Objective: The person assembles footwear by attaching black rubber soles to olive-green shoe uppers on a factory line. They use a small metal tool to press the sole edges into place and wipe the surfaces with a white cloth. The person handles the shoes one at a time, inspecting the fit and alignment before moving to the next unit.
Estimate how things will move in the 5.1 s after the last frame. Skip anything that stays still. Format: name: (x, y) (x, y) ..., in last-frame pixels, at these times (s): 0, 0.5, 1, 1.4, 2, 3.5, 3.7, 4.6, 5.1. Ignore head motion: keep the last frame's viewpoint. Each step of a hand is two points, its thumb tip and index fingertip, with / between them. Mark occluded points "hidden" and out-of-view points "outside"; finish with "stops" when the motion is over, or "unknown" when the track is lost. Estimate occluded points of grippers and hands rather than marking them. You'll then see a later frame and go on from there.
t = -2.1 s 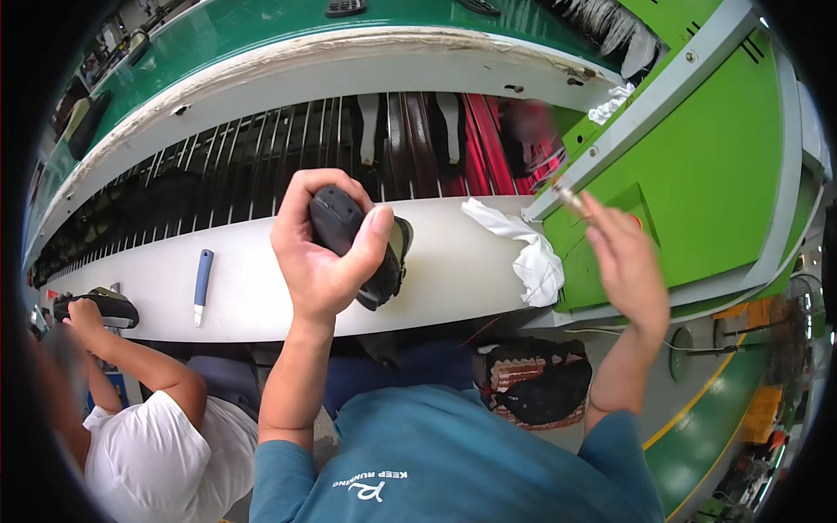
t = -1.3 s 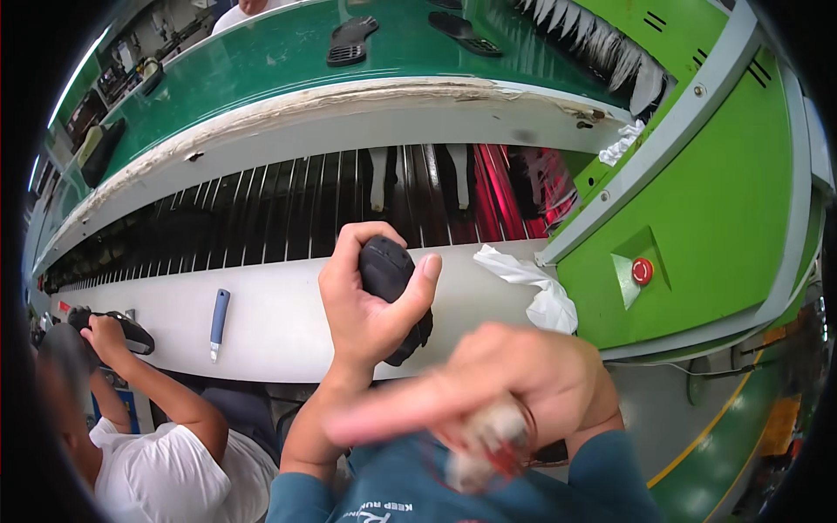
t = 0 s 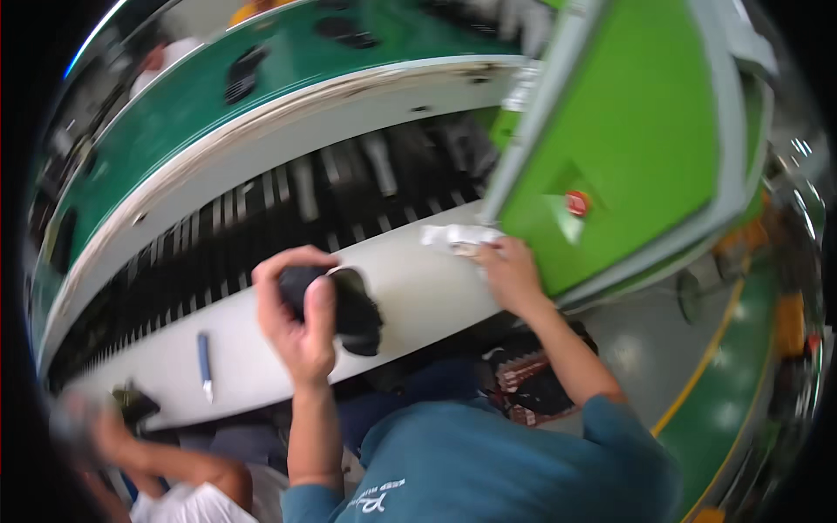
black shoe with attached sole on an olive-green last: (333, 305) (325, 330) (306, 326) (302, 349) (323, 340) (337, 292) (333, 270) (365, 263) (383, 311)
small knife with tape-wrapped handle: (473, 250) (492, 260) stops
left hand: (323, 277)/(311, 256) (304, 316)/(291, 297) (287, 326)/(298, 283) (261, 369)/(280, 317) (255, 367)/(296, 306) (238, 301)/(309, 252) (268, 280)/(277, 230) (374, 308)/(324, 269) (326, 333)/(363, 307)
right hand: (488, 263)/(485, 244) (497, 291)/(506, 315) (368, 345)/(317, 281) (331, 346)/(288, 310) (612, 368)/(590, 160) (325, 239)/(287, 243) (312, 234)/(309, 216) (348, 201)/(338, 235) (360, 224)/(338, 242)

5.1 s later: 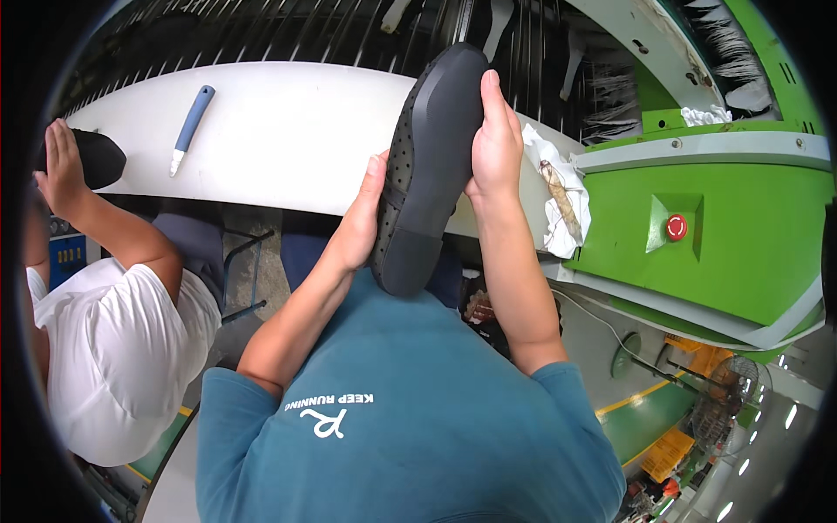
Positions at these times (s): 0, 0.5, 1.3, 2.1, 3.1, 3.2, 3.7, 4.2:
black shoe with attached sole on an olive-green last: (429, 170) (409, 182) hidden hidden hidden hidden hidden hidden
small knife with tape-wrapped handle: (561, 200) (561, 200) (561, 200) hidden (571, 183) (577, 179) (590, 212) (592, 216)
black shoe upper with gray underside: hidden hidden hidden hidden (373, 95) (408, 111) (445, 131) (446, 136)
left hand: (375, 155)/(424, 153) (369, 197)/(425, 203) unknown
right hand: (498, 74)/(454, 72) (439, 101)/(430, 77) (433, 169)/(434, 151) (529, 177)/(546, 163) (562, 199)/(565, 170) (569, 198)/(573, 169) (582, 225)/(590, 192) (571, 241)/(592, 208)

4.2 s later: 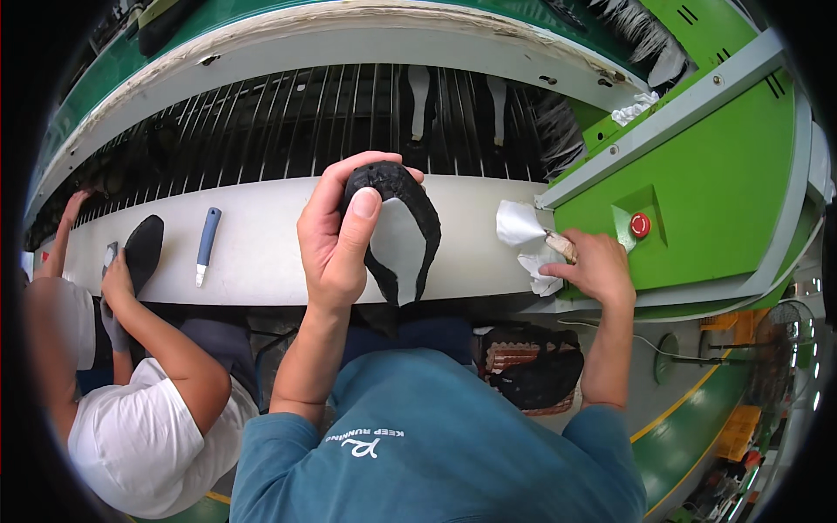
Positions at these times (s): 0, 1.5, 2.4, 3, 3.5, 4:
small knife with tape-wrapped handle: (564, 247) (675, 290) (517, 168) (510, 155) (511, 176) (500, 173)
black shoe upper with gray underside: (394, 231) (499, 232) (434, 220) (432, 216) (439, 226) (437, 211)
white cloth: (530, 243) (554, 262) stops
left hand: (371, 191)/(390, 158) (549, 217)/(539, 189) (431, 203)/(437, 161) (422, 191)/(426, 155) (444, 193)/(459, 159) (448, 193)/(452, 162)
right hand: (554, 275)/(565, 239) (669, 285)/(637, 237) (615, 123)/(576, 166) (600, 112)/(550, 148) (606, 124)/(571, 172) (599, 125)/(561, 165)

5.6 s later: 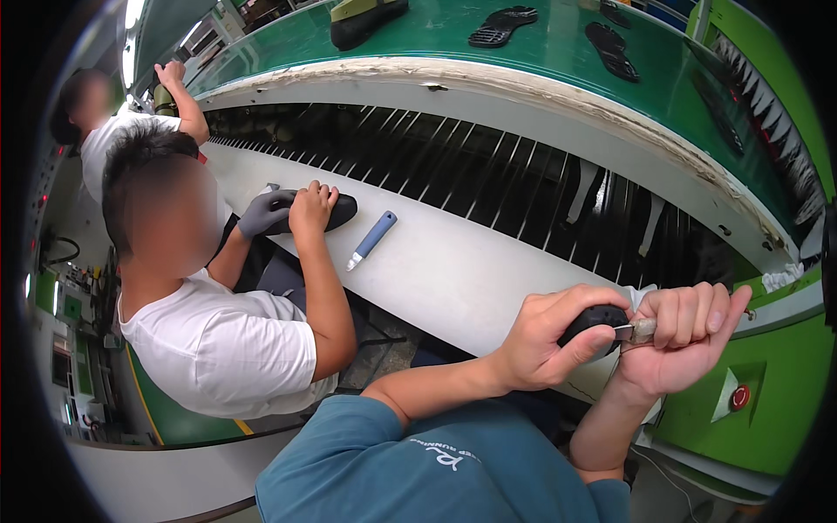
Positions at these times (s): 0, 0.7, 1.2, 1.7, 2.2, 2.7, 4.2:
small knife with tape-wrapped handle: (660, 327) (690, 329) (704, 340) (736, 343) (729, 325) (749, 327) (653, 377)
black shoe upper with gray underside: (595, 329) (592, 331) (589, 341) (592, 334) (598, 345) (588, 346) (579, 327)
left hand: (609, 336)/(619, 298) (603, 317)/(611, 278) (599, 316)/(606, 284) (607, 304)/(615, 271) (621, 318)/(631, 285) (611, 319)/(627, 287) (598, 312)/(616, 298)
right hand: (743, 292)/(708, 333) (746, 284)/(701, 327) (757, 290)/(722, 329) (777, 256)/(731, 303) (773, 231)/(732, 284) (769, 269)/(726, 278) (769, 203)/(725, 148)

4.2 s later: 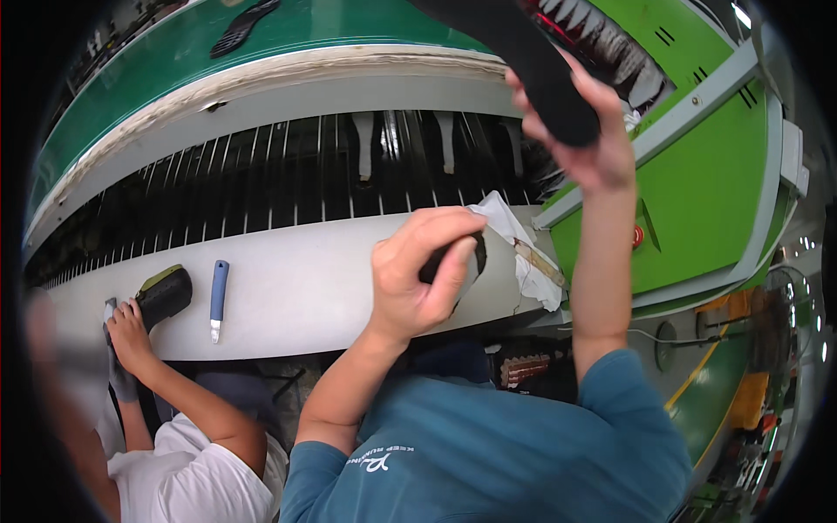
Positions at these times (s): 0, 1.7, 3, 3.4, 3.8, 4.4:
black shoe upper with gray underside: (454, 261) (423, 235) (438, 247) (437, 264) (433, 276) (426, 253)
black rubber sole: (523, 55) (434, 275) (451, 290) (452, 297) (446, 305) (446, 236)
left hand: (463, 239)/(473, 218) (342, 233)/(427, 191) (442, 245)/(446, 199) (451, 254)/(449, 216) (454, 260)/(450, 229) (368, 181)/(433, 165)
right hand: (589, 74)/(525, 45) (453, 284)/(454, 298) (458, 294)/(456, 301) (455, 302)/(457, 311) (452, 310)/(458, 317) (437, 218)/(441, 216)

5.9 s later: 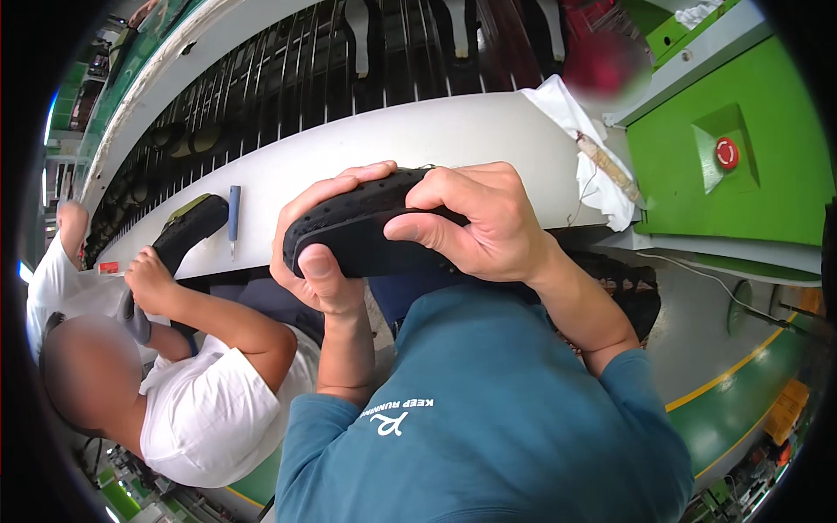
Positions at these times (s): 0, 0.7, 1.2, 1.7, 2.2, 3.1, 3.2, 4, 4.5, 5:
black shoe upper with gray underside: (377, 205) (368, 230) (433, 248) (473, 235) (484, 229) (451, 219) (436, 215) (382, 180) (399, 177) (385, 148)
black rubber sole: (382, 246) (380, 271) (441, 280) (494, 266) (495, 252) (460, 246) (447, 241) (389, 208) (470, 183) (501, 189)
left hand: (311, 255)/(345, 175) (326, 265)/(336, 212) (475, 298)/(461, 205) (495, 286)/(501, 200) (497, 274)/(512, 189) (456, 261)/(468, 175) (449, 257)/(450, 169) (291, 218)/(311, 199) (363, 169)/(338, 151) (434, 142)/(317, 70)
right hand: (390, 237)/(418, 213) (376, 249)/(425, 235) (451, 319)/(402, 167) (466, 294)/(441, 181) (474, 271)/(467, 163) (447, 267)/(421, 166) (441, 265)/(404, 155) (475, 224)/(478, 179) (429, 136)/(447, 92) (444, 185)/(475, 164)

